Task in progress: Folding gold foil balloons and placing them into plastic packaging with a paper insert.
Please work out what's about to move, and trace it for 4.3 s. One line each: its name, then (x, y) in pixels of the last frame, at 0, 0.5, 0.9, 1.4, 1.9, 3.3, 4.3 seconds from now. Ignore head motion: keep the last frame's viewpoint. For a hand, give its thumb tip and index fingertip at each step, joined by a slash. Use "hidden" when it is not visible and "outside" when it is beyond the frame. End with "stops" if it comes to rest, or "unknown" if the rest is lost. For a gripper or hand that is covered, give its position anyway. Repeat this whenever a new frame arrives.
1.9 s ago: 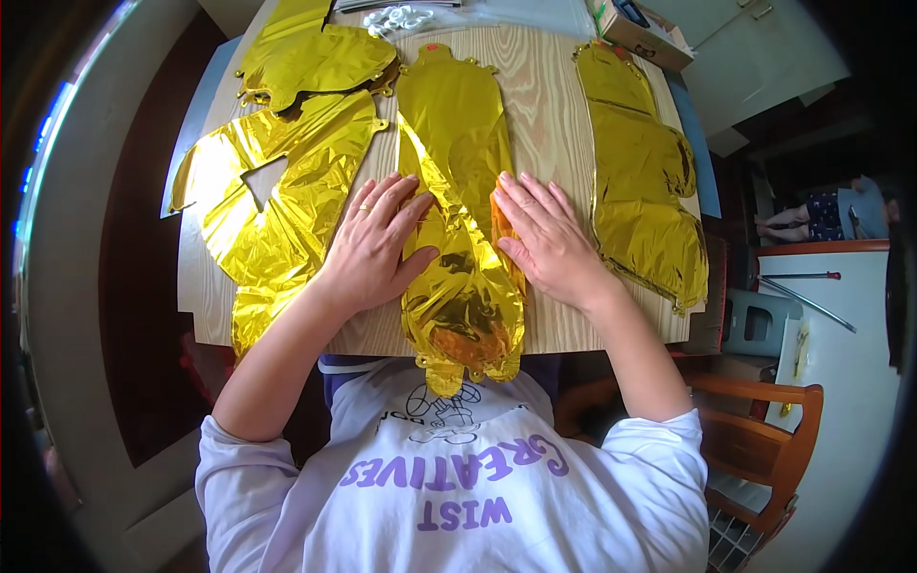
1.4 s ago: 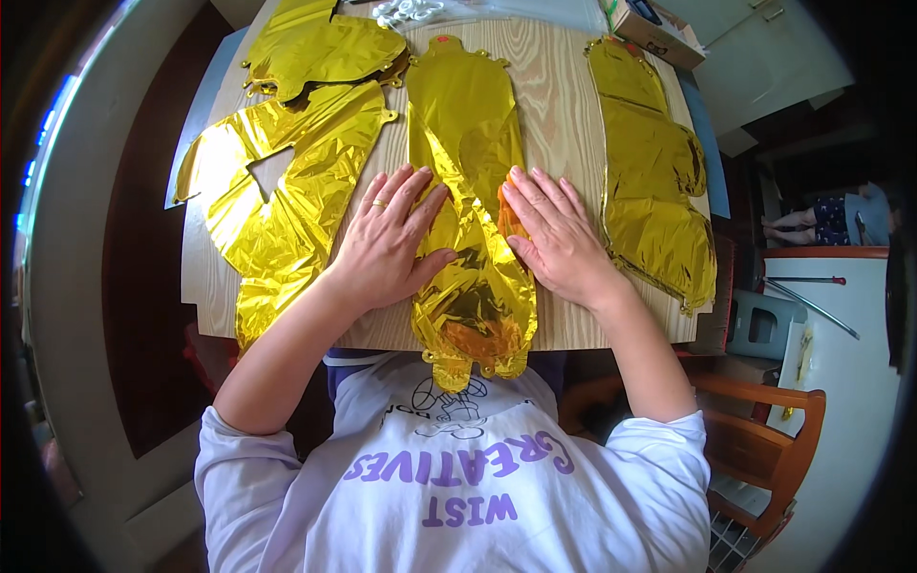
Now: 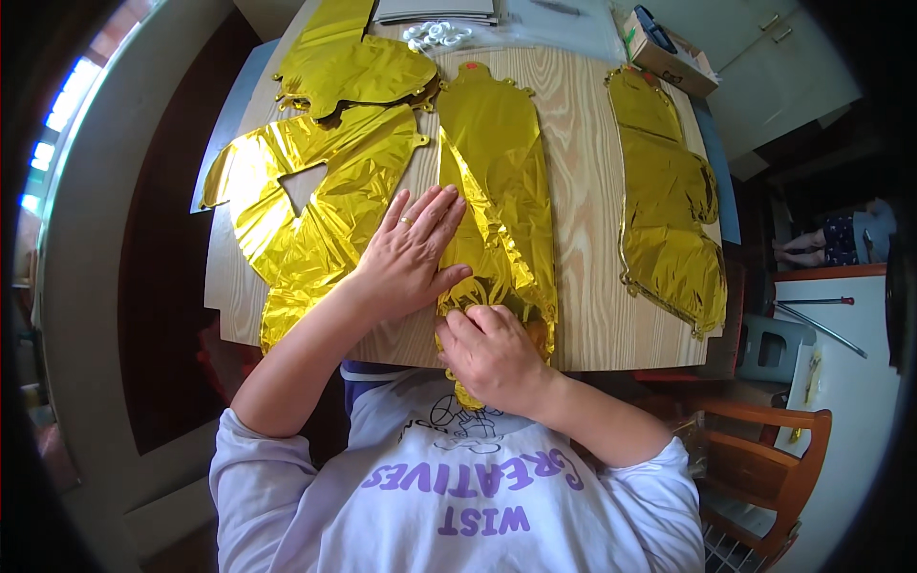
long gold foil balloon: (497, 222) (500, 220) (501, 215) (508, 224) (496, 229) (500, 303) (500, 303)
left hand: (465, 272)/(461, 201) (463, 225)/(455, 164) (466, 180)/(462, 133) (477, 240)/(477, 170) (483, 268)/(462, 194) (502, 275)/(484, 198) (508, 279)/(490, 210)
right hand: (449, 354)/(449, 330) (447, 354)/(446, 321) (450, 358)/(447, 327) (441, 343)/(442, 319) (511, 298)/(531, 234) (539, 86)/(537, 82) (471, 10)/(471, 15)

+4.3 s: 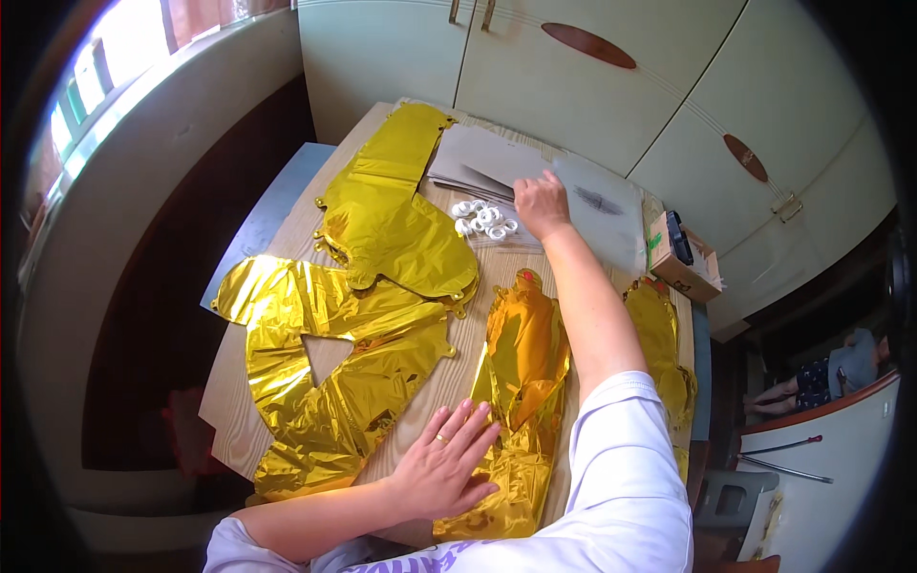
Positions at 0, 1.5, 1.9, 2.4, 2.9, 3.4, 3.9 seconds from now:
FALL printed paper insert: (499, 158) (667, 292) (552, 387) (523, 414) (508, 424) (510, 433) (516, 434)
grey-backed paper insert: (461, 160) (448, 152) (469, 182) stops
left hand: (497, 487)/(495, 425) (443, 151)/(422, 163) (471, 403)/(464, 352) (463, 390)/(465, 325) (468, 411)/(488, 388) (499, 469)/(523, 464) (493, 465)/(498, 461)
right hand: (522, 190)/(520, 194) (657, 382)/(656, 374) (556, 459)/(553, 434) (574, 453)/(588, 440) (555, 456)/(575, 443) (553, 494)/(577, 480) (514, 549)/(514, 547)

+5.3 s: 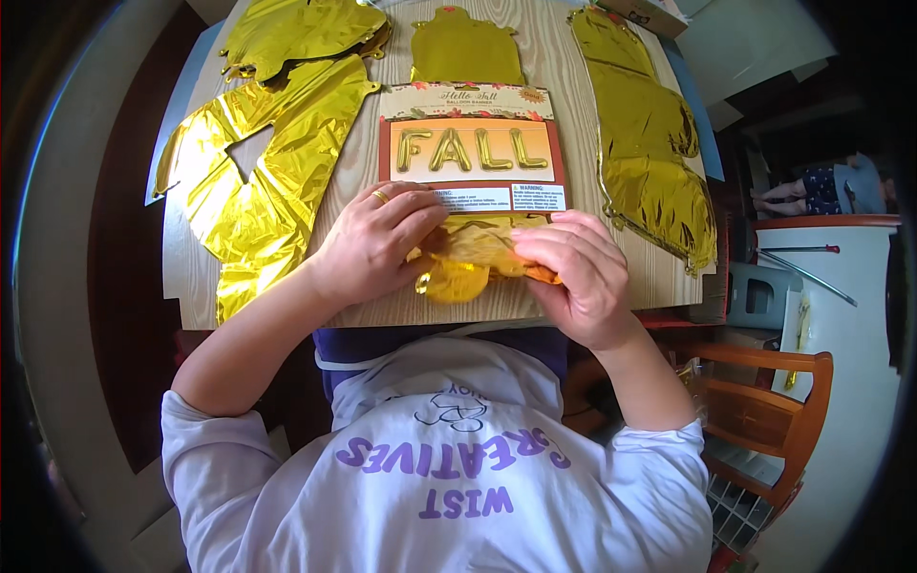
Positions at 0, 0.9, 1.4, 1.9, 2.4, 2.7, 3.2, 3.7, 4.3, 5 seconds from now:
long gold foil balloon: (473, 241) (479, 248) (469, 157) (469, 134) (469, 130) (469, 128) (466, 124) (467, 117) (474, 95) (474, 95)
FALL printed paper insert: (470, 148) (470, 148) (470, 148) (470, 148) (470, 148) (470, 148) (470, 148) (465, 105) (558, 21) (599, 73)
left hand: (420, 251)/(443, 209) (407, 245)/(423, 214) (409, 202)/(406, 171) (495, 277)/(509, 192) unknown
right hand: (518, 283)/(523, 243) (541, 225)/(528, 208) (525, 199)/(540, 173) (525, 194)/(539, 131) (507, 228)/(518, 171) (473, 271)/(493, 185) (502, 265)/(500, 193) (525, 109)/(533, 89) outside (664, 67)/(667, 65)

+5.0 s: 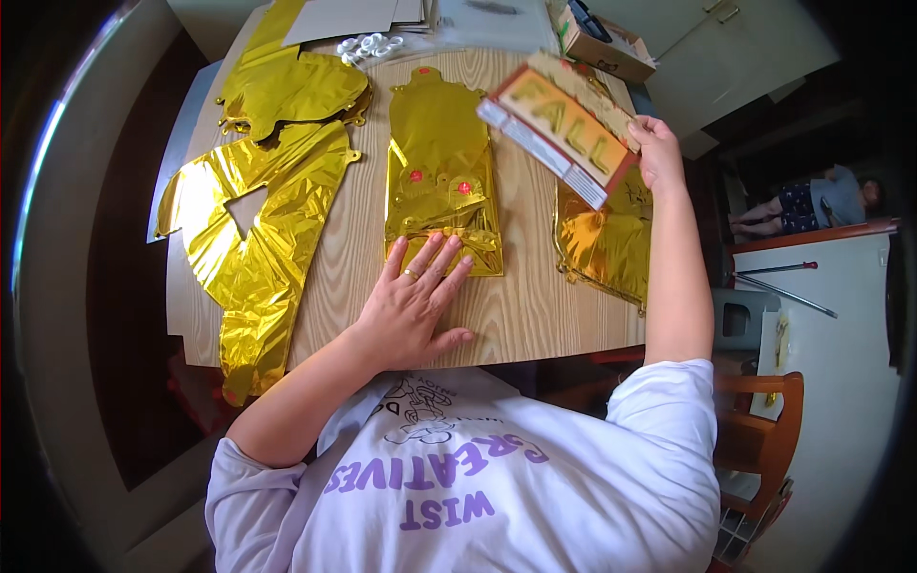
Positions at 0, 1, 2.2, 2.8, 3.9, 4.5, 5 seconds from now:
FALL printed paper insert: (562, 129) (548, 159) (548, 159) (548, 159) (550, 159) (575, 130) (448, 214)
right hand: (624, 118)/(628, 115) (492, 272)/(492, 240) (448, 325)/(457, 250) (442, 327)/(459, 248) (571, 150)/(594, 129) (635, 119)/(629, 111) (471, 163)/(469, 158)

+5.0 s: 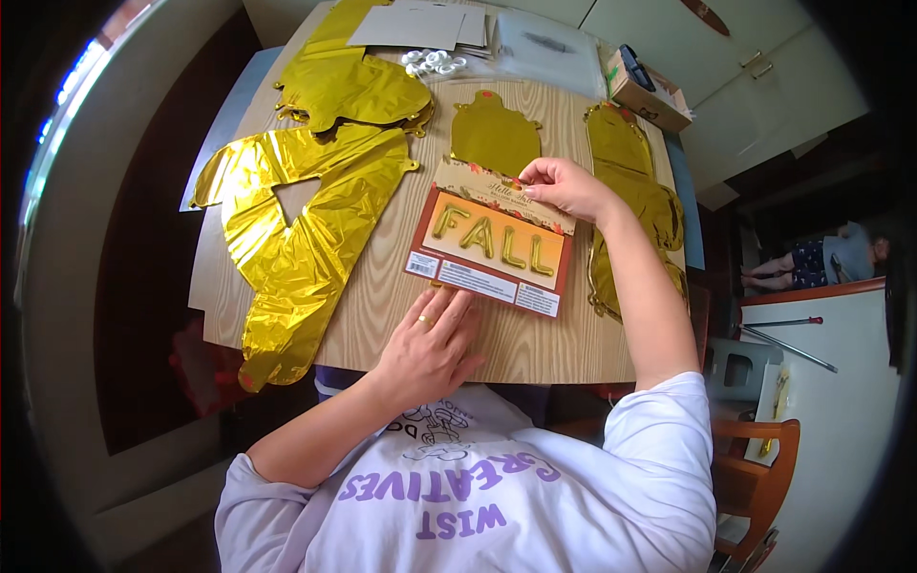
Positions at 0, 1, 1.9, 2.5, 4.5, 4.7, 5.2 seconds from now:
long gold foil balloon: (494, 140) (494, 140) (494, 140) (496, 152) (496, 269) (492, 272) (490, 273)
FALL printed paper insert: (493, 236) (486, 257) (488, 264) (544, 321) stops
left hand: (475, 356)/(472, 315) (444, 276)/(439, 245) (498, 294)/(500, 239) (502, 304)/(502, 248) (425, 300)/(467, 223) (421, 292)/(463, 233) (425, 305)/(464, 236)
right hand: (521, 191)/(518, 186) (559, 235)/(572, 211) (540, 229)/(554, 202) (508, 156)/(521, 160) (522, 279)/(503, 238) (529, 275)/(507, 241) (528, 230)/(524, 201)

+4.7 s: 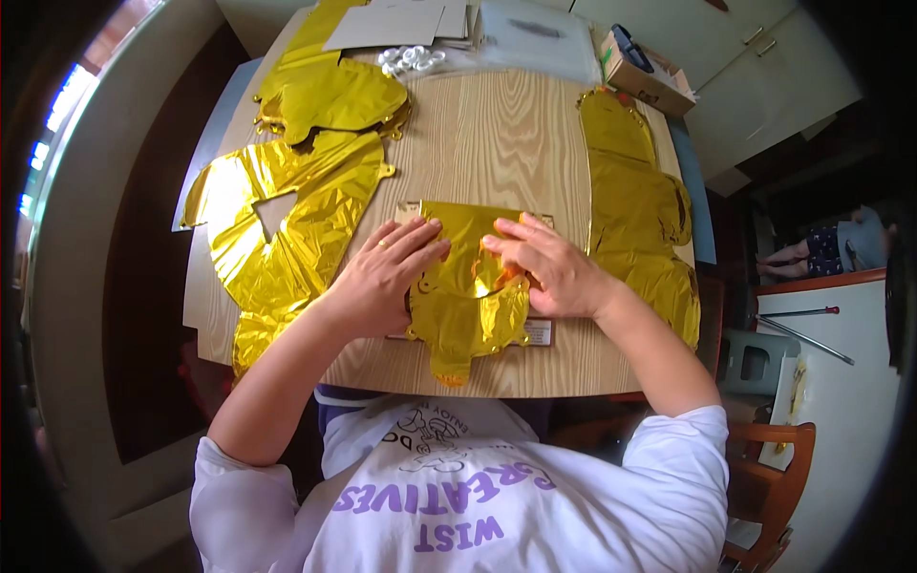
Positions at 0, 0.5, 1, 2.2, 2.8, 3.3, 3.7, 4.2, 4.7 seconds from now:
long gold foil balloon: (466, 284) (467, 283) (462, 282) (488, 309) (488, 309) (488, 309) (488, 309) (488, 309) (481, 292)
FALL printed paper insert: (536, 329) (536, 329) (536, 329) (536, 329) (536, 329) (536, 329) (536, 329) (532, 294) (539, 290)
left hand: (407, 299)/(446, 237) (411, 313)/(448, 240) (411, 316)/(450, 241) (433, 300)/(441, 215) (465, 281)/(461, 207) (462, 287)/(459, 210) (458, 285)/(454, 206) (465, 288)/(464, 209) (477, 287)/(473, 206)
right hand: (522, 278)/(493, 243) (516, 230)/(513, 198) (488, 266)/(498, 205) (460, 267)/(473, 205) (463, 268)/(476, 205) (473, 251)/(485, 195) (486, 268)/(495, 211) (528, 225)/(535, 192) (540, 235)/(549, 205)

